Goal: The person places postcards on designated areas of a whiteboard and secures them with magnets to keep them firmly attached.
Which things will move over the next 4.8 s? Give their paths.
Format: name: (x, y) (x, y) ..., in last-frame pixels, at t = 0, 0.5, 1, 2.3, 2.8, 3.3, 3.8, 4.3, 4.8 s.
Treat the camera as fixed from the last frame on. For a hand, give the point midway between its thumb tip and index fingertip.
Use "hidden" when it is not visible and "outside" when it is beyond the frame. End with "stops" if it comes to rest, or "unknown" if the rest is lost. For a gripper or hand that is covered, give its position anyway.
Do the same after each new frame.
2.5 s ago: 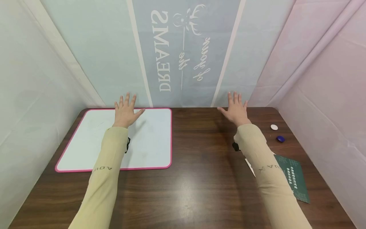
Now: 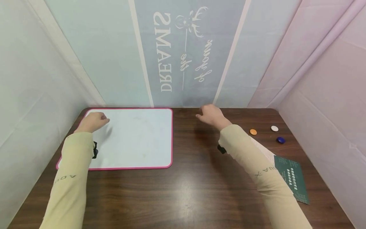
pink-framed whiteboard: (123, 138) (123, 138) (123, 138) (124, 138) (123, 138) (124, 139) (126, 139) (130, 140) (135, 142)
left hand: (106, 120) (94, 123) (82, 126) (79, 136) unknown
right hand: (200, 113) (191, 117) (182, 122) (170, 137) (169, 138) (170, 139) (173, 140) unknown

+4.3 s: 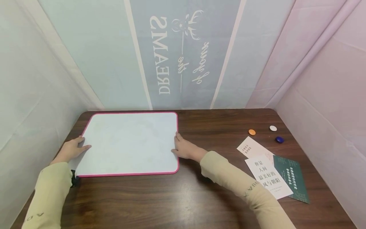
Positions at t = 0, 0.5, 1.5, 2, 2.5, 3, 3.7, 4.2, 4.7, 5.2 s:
pink-framed whiteboard: (129, 143) (134, 144) (146, 147) (151, 149) (157, 150) (165, 152) (171, 156) (173, 159) (174, 162) (175, 165)
left hand: (85, 144) (91, 144) (102, 146) (108, 147) (114, 150) (120, 153) (126, 159) (127, 163) (128, 167) (128, 170)

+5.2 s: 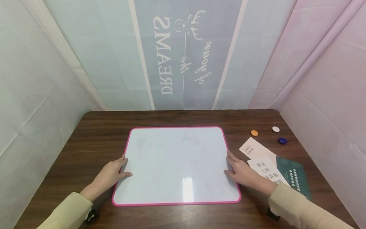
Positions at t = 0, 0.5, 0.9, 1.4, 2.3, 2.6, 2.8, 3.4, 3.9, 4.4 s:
left hand: (130, 169) (130, 171) (130, 165) (132, 162) (130, 166) unknown
right hand: (228, 166) (230, 169) (230, 169) (230, 169) (235, 158) (241, 155) (247, 153) (261, 153) (270, 159) (274, 164)

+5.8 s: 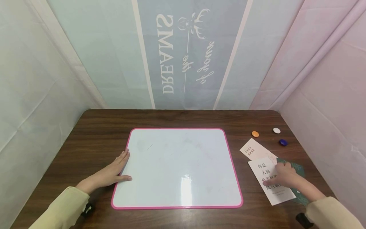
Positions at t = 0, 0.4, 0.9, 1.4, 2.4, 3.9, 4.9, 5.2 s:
white postcard with black Chinese text: (271, 181) (270, 181) (270, 181) (268, 178) (263, 172) (242, 159) (229, 153) (224, 150)

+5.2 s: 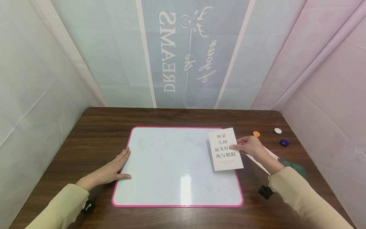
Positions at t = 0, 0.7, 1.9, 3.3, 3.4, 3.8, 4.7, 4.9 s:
white postcard with black Chinese text: (226, 149) (216, 147) (197, 146) (173, 149) (172, 150) (166, 150) (150, 149) (148, 149)
right hand: (237, 147) (227, 145) (207, 144) (184, 147) (182, 147) (176, 147) (160, 146) (158, 146)

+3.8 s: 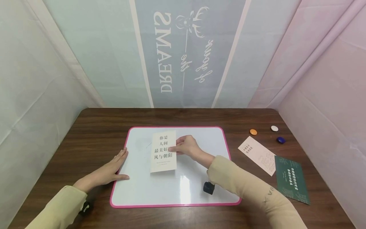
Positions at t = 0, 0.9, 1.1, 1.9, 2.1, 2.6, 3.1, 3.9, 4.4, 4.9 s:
white postcard with black Chinese text: (164, 151) (148, 151) (146, 151) (142, 153) (141, 154) (140, 155) (140, 155) (141, 157) stops
right hand: (173, 149) (158, 148) (156, 148) (150, 152) (149, 154) (150, 151) (152, 150) (150, 152) (153, 149) (161, 149)

